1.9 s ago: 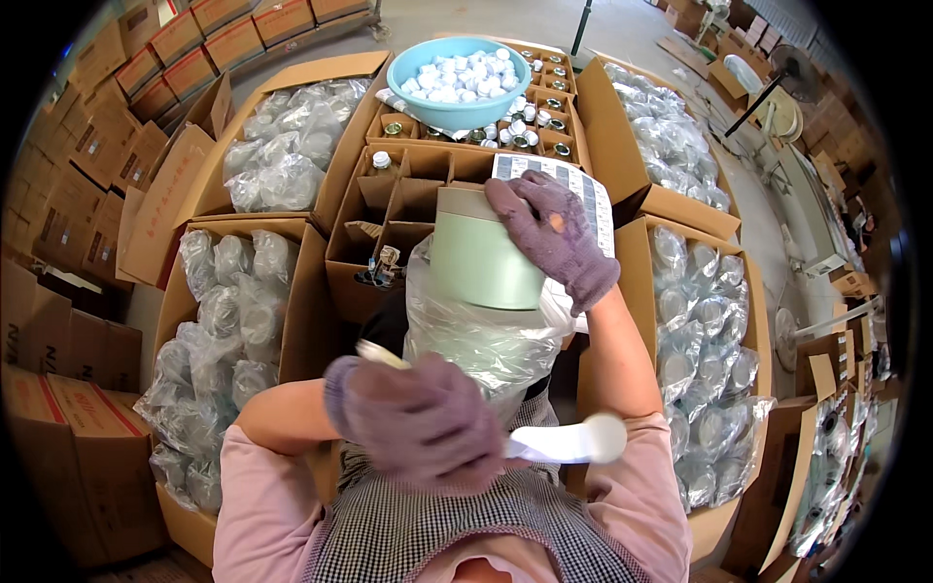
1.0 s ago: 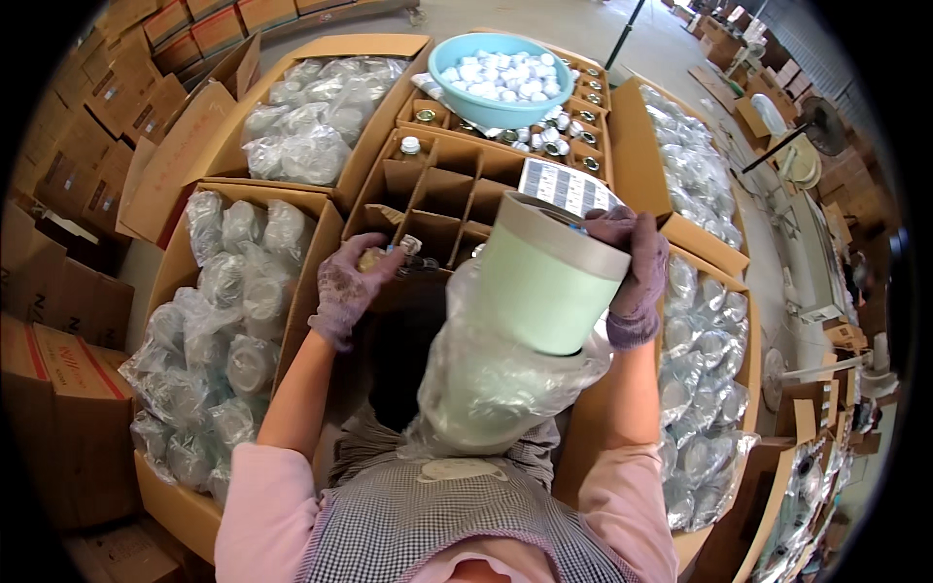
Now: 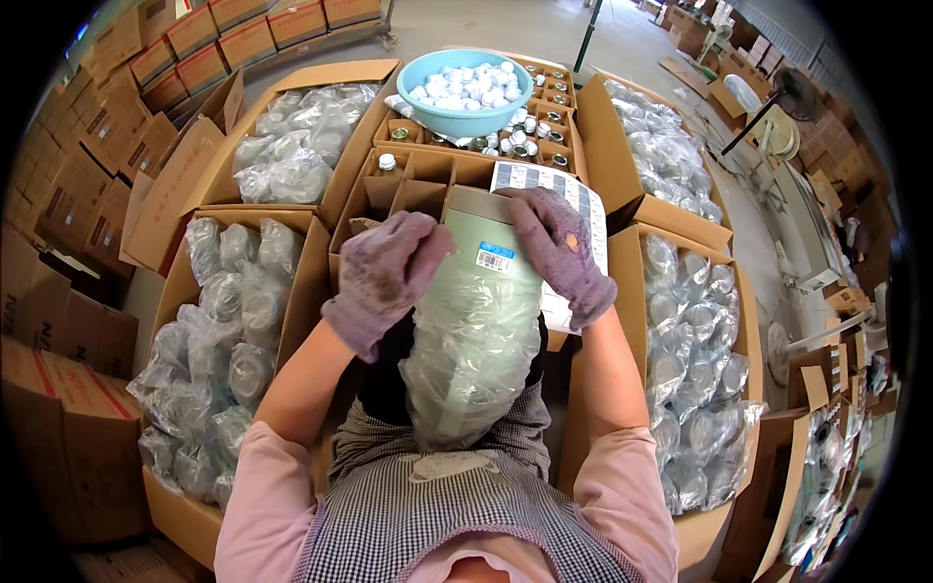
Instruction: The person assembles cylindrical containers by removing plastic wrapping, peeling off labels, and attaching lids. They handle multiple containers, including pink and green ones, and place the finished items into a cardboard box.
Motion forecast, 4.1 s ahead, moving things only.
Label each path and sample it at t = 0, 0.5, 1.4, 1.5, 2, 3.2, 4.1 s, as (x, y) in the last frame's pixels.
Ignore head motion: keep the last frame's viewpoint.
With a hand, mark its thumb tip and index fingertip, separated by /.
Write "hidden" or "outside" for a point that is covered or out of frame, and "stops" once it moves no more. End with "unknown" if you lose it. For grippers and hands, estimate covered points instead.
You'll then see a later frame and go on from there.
green thermos shell in plastic wrap: (478, 321) (483, 320) (490, 314) (491, 319) (474, 315) (493, 315) (498, 310)
gray round screw-on base lid: (481, 204) (492, 210) (494, 212) (501, 213) (497, 212) (493, 195) (514, 209)
yellow utility knife: (424, 258) (476, 256) hidden hidden hidden (497, 259) (458, 223)
blue and white barcode sticker: (494, 258) (509, 262) (529, 316) (514, 296) hidden hidden hidden
left hand: (428, 238)/(430, 231) (488, 260)/(476, 251) (506, 326)/(509, 315) (479, 291)/(470, 285) (384, 262)/(364, 267) (499, 271)/(522, 250) (490, 232)/(502, 201)
right hand: (508, 220)/(504, 198) (509, 309)/(511, 180) (500, 306)/(514, 179) (505, 306)/(519, 182) (532, 305)/(519, 182) (514, 303)/(527, 160) (517, 238)/(522, 198)

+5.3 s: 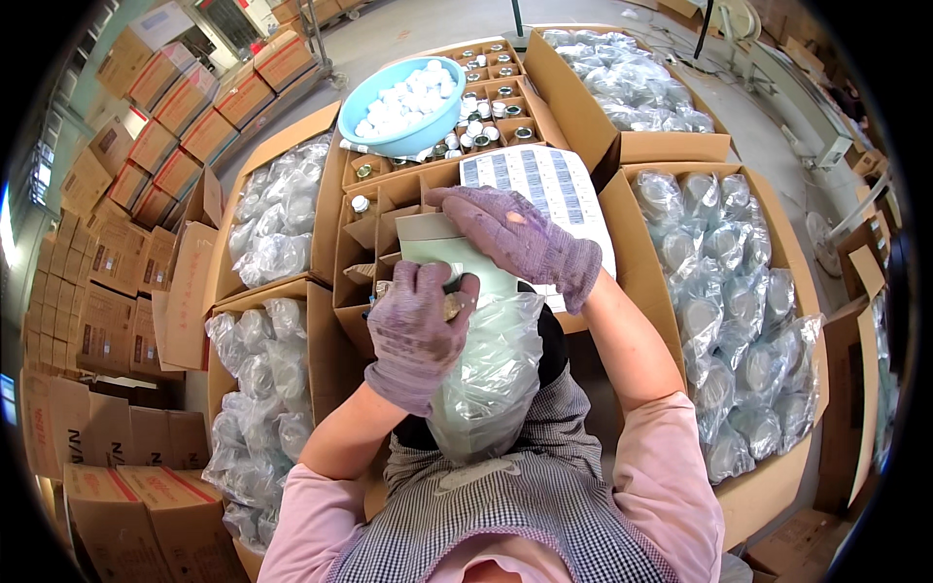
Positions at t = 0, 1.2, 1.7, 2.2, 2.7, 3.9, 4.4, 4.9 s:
gray round screw-on base lid: (432, 227) (445, 226) (447, 227) (425, 228) (439, 225) (453, 228) stops
yellow utility knife: (452, 305) (422, 319) (438, 324) (436, 311) (434, 295) (412, 296) (434, 293) (434, 292)
left hand: (465, 287)/(445, 277) (457, 318)/(422, 298) (483, 328)/(442, 317) (472, 293)/(451, 283) (449, 275)/(436, 265) (449, 284)/(429, 266) (449, 283)/(441, 272) (456, 278)/(440, 267)
right hand: (464, 233)/(438, 202) (446, 263)/(452, 213) (437, 253)/(472, 220) (454, 246)/(443, 218) (480, 250)/(450, 212) (488, 302)/(473, 215) stops

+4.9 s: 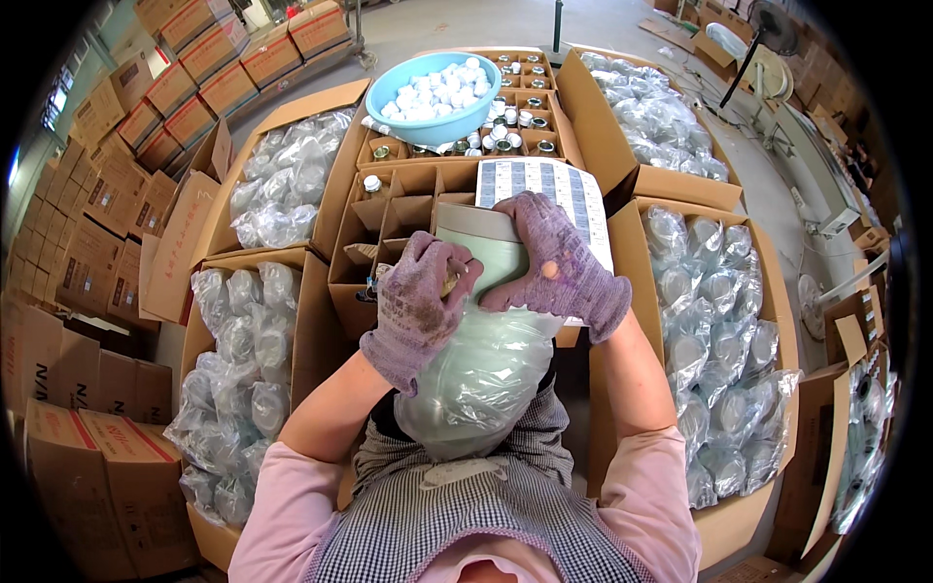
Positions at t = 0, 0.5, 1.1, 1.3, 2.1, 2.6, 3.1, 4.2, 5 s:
green thermos shell in plastic wrap: (475, 338) (472, 339) (474, 339) (483, 337) (480, 314) (466, 331) (430, 344) (457, 301) (457, 301)
gray round screw-on base lid: (480, 222) (479, 223) (494, 230) (507, 230) (484, 207) (468, 218) (431, 236) (462, 194) (462, 194)
yellow utility knife: (450, 283) (431, 275) hidden hidden (522, 192) stops
left hand: (472, 273)/(460, 259) (454, 271)/(444, 261) (418, 202)/(407, 209) (468, 186)/(462, 190) (439, 139)/(450, 163) (420, 358)/(405, 309) (368, 300)/(361, 261) (543, 250)/(544, 229) (540, 246)/(541, 233)
right hand: (495, 303)/(498, 214) (497, 303)/(500, 216) (506, 318)/(521, 232) (501, 314)/(532, 238) (488, 256)/(506, 211) (506, 192)/(499, 222) (496, 183)/(478, 226) (558, 254)/(560, 228) (561, 242)/(562, 240)

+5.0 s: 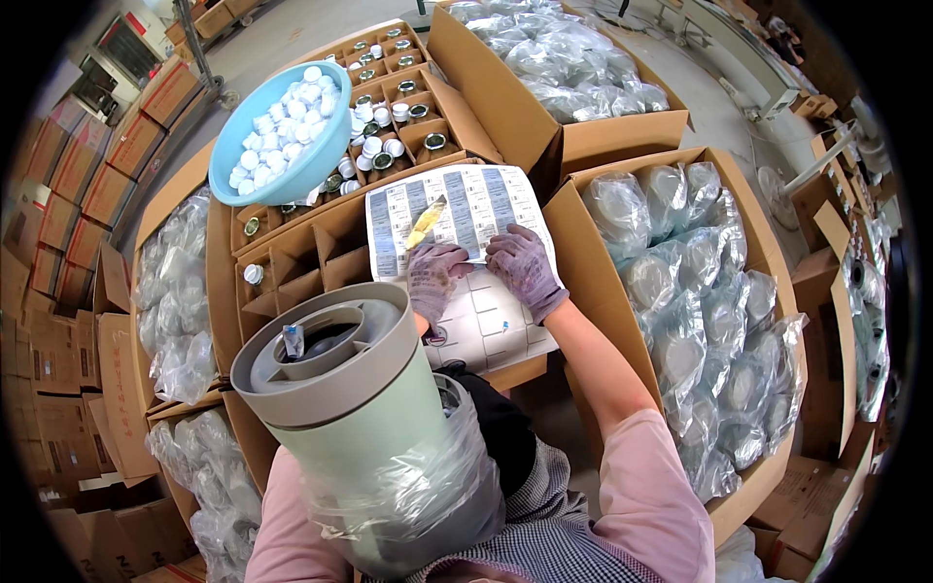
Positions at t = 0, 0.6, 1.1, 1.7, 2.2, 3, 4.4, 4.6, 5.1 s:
green thermos shell in plastic wrap: (379, 452) (379, 452) (379, 452) (400, 481) (410, 481) (409, 478) (407, 488) (396, 491) (408, 507)
gray round screw-on base lid: (327, 350) (327, 350) (327, 350) (329, 366) (348, 361) (355, 356) (369, 359) (337, 364) (333, 458)
gray and white barcode label: (475, 262) (491, 242) (291, 423) (312, 489) (357, 470) (367, 463) (378, 476) (355, 483) hidden
left hand: (467, 272)/(464, 257) (242, 247)/(293, 224) (264, 438)/(235, 420) (255, 473)/(257, 462) (319, 464)/(310, 452) (321, 450)/(309, 445) (362, 448)/(281, 365) (308, 410)/(284, 359) (382, 506)/(349, 474)
right hand: (491, 263)/(492, 261) (515, 266)/(521, 245) (312, 442)/(297, 394) (418, 513)/(316, 385) (435, 513)/(339, 467) (445, 513)/(382, 464) (406, 476)/(353, 415) (388, 446)/(341, 426) (363, 581)/(376, 557)

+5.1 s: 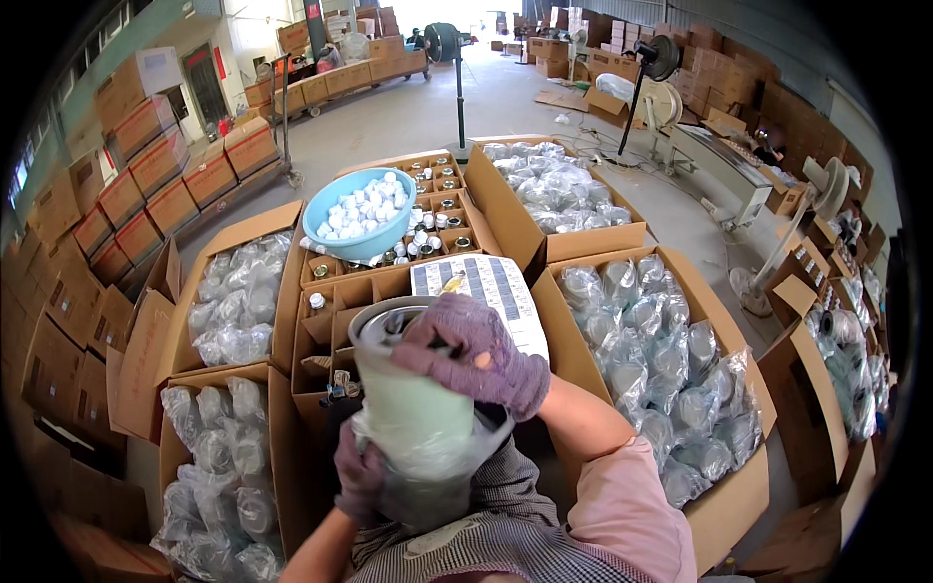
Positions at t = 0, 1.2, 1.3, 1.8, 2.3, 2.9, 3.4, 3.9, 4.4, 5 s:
green thermos shell in plastic wrap: (417, 426) (405, 392) (405, 392) (405, 392) (405, 392) (405, 392) (405, 392) (405, 392) (405, 392) (394, 385)
gray round screw-on base lid: (399, 326) (387, 262) (390, 265) (397, 272) (399, 281) (420, 283) (295, 280) (261, 292) (286, 284) (327, 272)
silver glass liner with white cap: (316, 303) (316, 303) (316, 303) (316, 303) (316, 303) (316, 303) (317, 294) (317, 284) (318, 272) (376, 308)
left hand: (391, 442)/(374, 411) (344, 308)/(360, 276) (361, 299)/(368, 264) (389, 297)/(392, 279) (416, 314)/(407, 284) (437, 321)/(430, 294) (307, 310)/(294, 293) (252, 324)/(242, 315) (275, 279)/(316, 262) (323, 300)/(352, 291)
right hand: (409, 360)/(419, 352) (449, 251)/(429, 240) (424, 238)/(410, 262) (400, 292)/(405, 252) (398, 290)/(404, 254) (419, 313)/(416, 278) (399, 241)/(387, 266) (335, 320)/(341, 310) (338, 289)/(310, 255) (390, 286)/(377, 265)

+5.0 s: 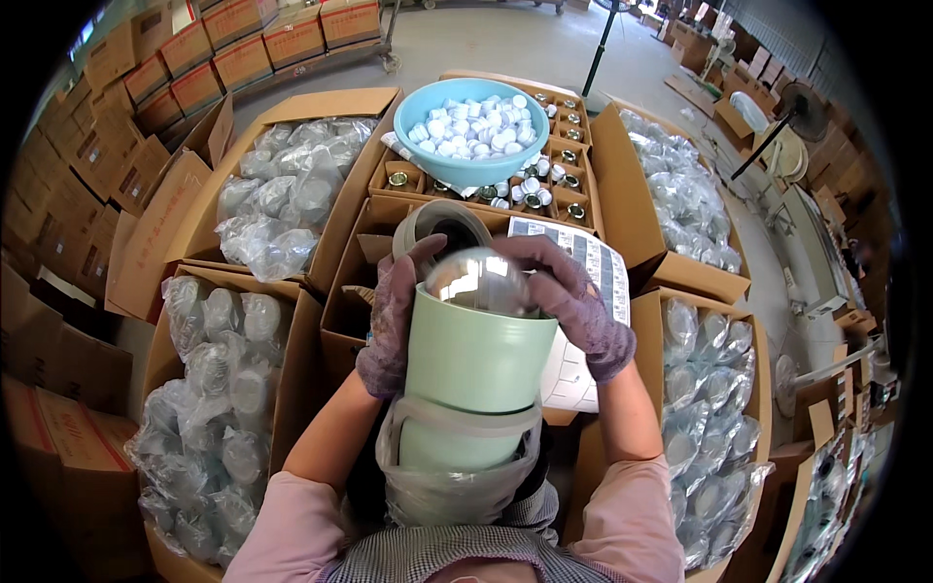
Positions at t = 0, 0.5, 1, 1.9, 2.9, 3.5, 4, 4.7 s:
green thermos shell in plastic wrap: (469, 401) (484, 418) (490, 440) (493, 446) (506, 450) (511, 493) (522, 495) (491, 432)
gray round screw-on base lid: (442, 233) (461, 268) (481, 298) (476, 306) (395, 297) (382, 307) (382, 307) (386, 286)
silver glass liner with white cap: (478, 286) (491, 338) (500, 367) (516, 383) hidden hidden hidden (510, 359)
left hand: (417, 268)/(456, 254) (443, 318)/(453, 303) (459, 340)/(465, 335) (451, 335)/(458, 331) (393, 297)/(380, 276) (526, 451)/(534, 434) (506, 402)/(506, 428) (371, 283)/(361, 286)
right hand: (526, 285)/(509, 238) (510, 358)/(473, 313) (498, 394)/(498, 344) (496, 365)/(497, 343) (552, 399)/(524, 370) (576, 489)/(549, 433) (551, 434)/(559, 409) (538, 271)/(536, 262)

